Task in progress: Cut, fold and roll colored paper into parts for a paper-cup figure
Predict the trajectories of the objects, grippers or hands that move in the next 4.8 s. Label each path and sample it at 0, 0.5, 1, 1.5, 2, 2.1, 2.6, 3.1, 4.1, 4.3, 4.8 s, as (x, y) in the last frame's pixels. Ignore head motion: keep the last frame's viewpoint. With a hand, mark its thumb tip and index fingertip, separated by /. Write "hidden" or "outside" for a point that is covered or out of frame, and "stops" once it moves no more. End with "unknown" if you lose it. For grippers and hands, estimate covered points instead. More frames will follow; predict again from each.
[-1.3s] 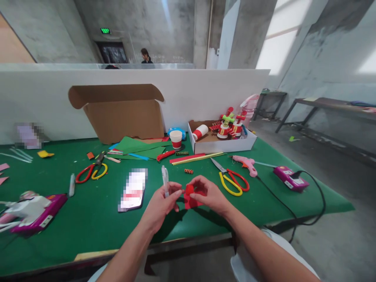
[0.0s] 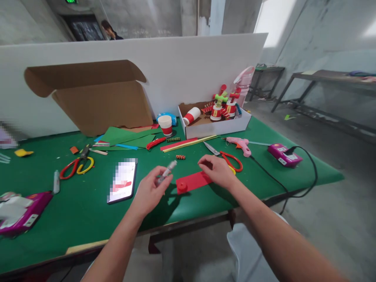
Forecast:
white pen: (166, 173) (155, 169) (157, 170) (159, 171) (157, 168) (159, 168) (163, 168) (165, 169) (162, 173) (162, 173) (161, 176)
red paper strip: (194, 182) (187, 182) (186, 183) (189, 182) (190, 181) (189, 182) (186, 182) (187, 182) (190, 182) stops
left hand: (174, 177)/(173, 176) (164, 167)/(165, 171) (166, 167)/(166, 170) (168, 168)/(168, 173) (167, 165)/(167, 170) (169, 166)/(169, 170) (171, 168)/(172, 172) (172, 169)/(173, 173) (170, 171)/(171, 176) (170, 172)/(171, 178) (169, 175)/(170, 179)
right hand: (200, 166)/(197, 168) (182, 189)/(178, 180) (183, 187)/(180, 180) (184, 188)/(181, 183) (183, 185)/(181, 179) (184, 186)/(181, 181) (181, 186)/(181, 184) (181, 185)/(181, 183) (182, 186)/(182, 187) stops

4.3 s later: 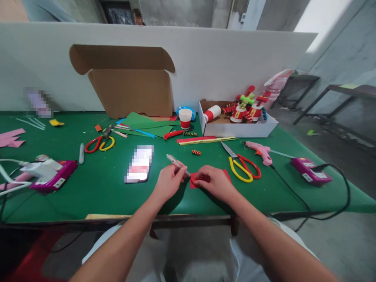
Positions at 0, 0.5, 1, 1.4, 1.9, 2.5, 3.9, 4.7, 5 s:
white pen: (179, 165) (178, 167) (178, 169) (179, 169) (176, 163) (174, 159) (195, 175) (211, 155) (207, 148)
left hand: (188, 166)/(187, 171) (186, 168)/(185, 172) (187, 170)/(186, 174) (188, 170)/(186, 175) (185, 163)/(184, 166) (183, 158)/(182, 162) (195, 175)/(199, 175) (200, 179)/(198, 160) (195, 174)/(201, 166)
right hand: (196, 182)/(196, 183) (195, 182)/(196, 182) (195, 181)/(196, 182) (195, 182)/(196, 182) (195, 181)/(196, 182) (195, 181)/(196, 182) (201, 174)/(190, 168) (201, 161)/(202, 159) (201, 157)/(203, 159)

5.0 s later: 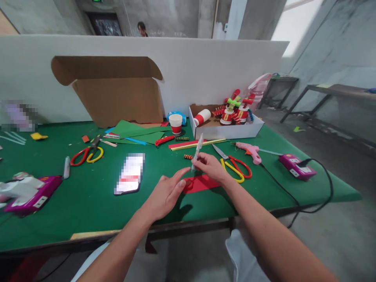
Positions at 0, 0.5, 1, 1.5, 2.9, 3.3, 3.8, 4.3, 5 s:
white pen: (197, 152) (190, 157) (187, 159) (184, 160) (176, 159) (175, 160) (176, 158) (182, 157) (189, 159)
left hand: (185, 179)/(192, 170) (186, 181)/(192, 173) (187, 182)/(190, 185) (187, 181)/(190, 184) (187, 179)/(188, 190) (187, 179)/(187, 190) (188, 180)/(185, 192) (187, 180)/(186, 192) (188, 182)/(190, 188)
right hand: (192, 161)/(194, 163) (185, 166)/(186, 169) (183, 166)/(185, 169) (180, 169)/(183, 171) (174, 169)/(182, 172) (173, 170)/(183, 171) (174, 168)/(184, 171) (180, 166)/(186, 171) (184, 165)/(188, 172)

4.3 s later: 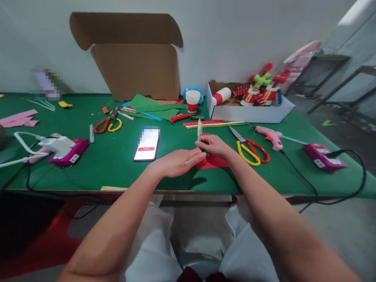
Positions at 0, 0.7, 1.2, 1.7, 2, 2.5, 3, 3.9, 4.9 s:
white pen: (199, 135) (206, 138) (214, 142) (218, 146) (217, 146) (239, 161) (222, 170) (216, 177) (225, 172)
right hand: (196, 143)/(201, 149) (200, 143)/(203, 150) (208, 146)/(210, 153) (210, 149)/(212, 157) (209, 150)/(211, 158) (221, 159)/(223, 161) (207, 167)/(210, 169) (206, 171)/(208, 173) (212, 167)/(214, 171)

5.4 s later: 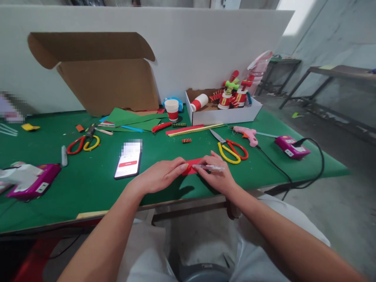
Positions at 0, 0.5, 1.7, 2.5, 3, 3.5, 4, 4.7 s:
white pen: (209, 168) (208, 168) (209, 165) (221, 152) (201, 165) (196, 170) (193, 171) (195, 165)
red paper strip: (197, 164) (197, 164) (197, 164) (197, 164) (197, 164) (198, 163) (198, 162) (205, 162)
left hand: (188, 165)/(187, 173) (189, 165)/(187, 173) (189, 166)/(187, 173) (188, 164)/(187, 171) (186, 160)/(188, 169) (177, 149)/(184, 159) (181, 156)/(185, 161) (195, 172)/(202, 174)
right hand: (195, 166)/(198, 170) (194, 167)/(199, 171) (195, 165)/(199, 168) (206, 152)/(207, 155) (193, 161)/(190, 165) (190, 166)/(189, 170) (189, 167)/(187, 170) (191, 167)/(184, 163)

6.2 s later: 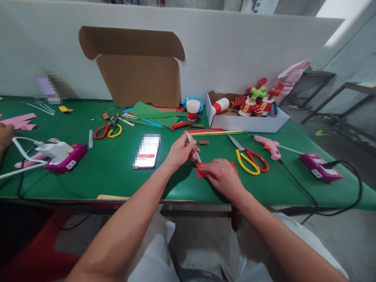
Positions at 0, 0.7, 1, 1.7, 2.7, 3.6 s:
white pen: (193, 147) (186, 156) (186, 159) (186, 161) (184, 169) (186, 180)
left hand: (197, 141)/(194, 143) (191, 150)/(185, 151) (190, 152)/(185, 154) (190, 156)/(186, 159) (192, 167)/(187, 169) (193, 182)/(194, 183)

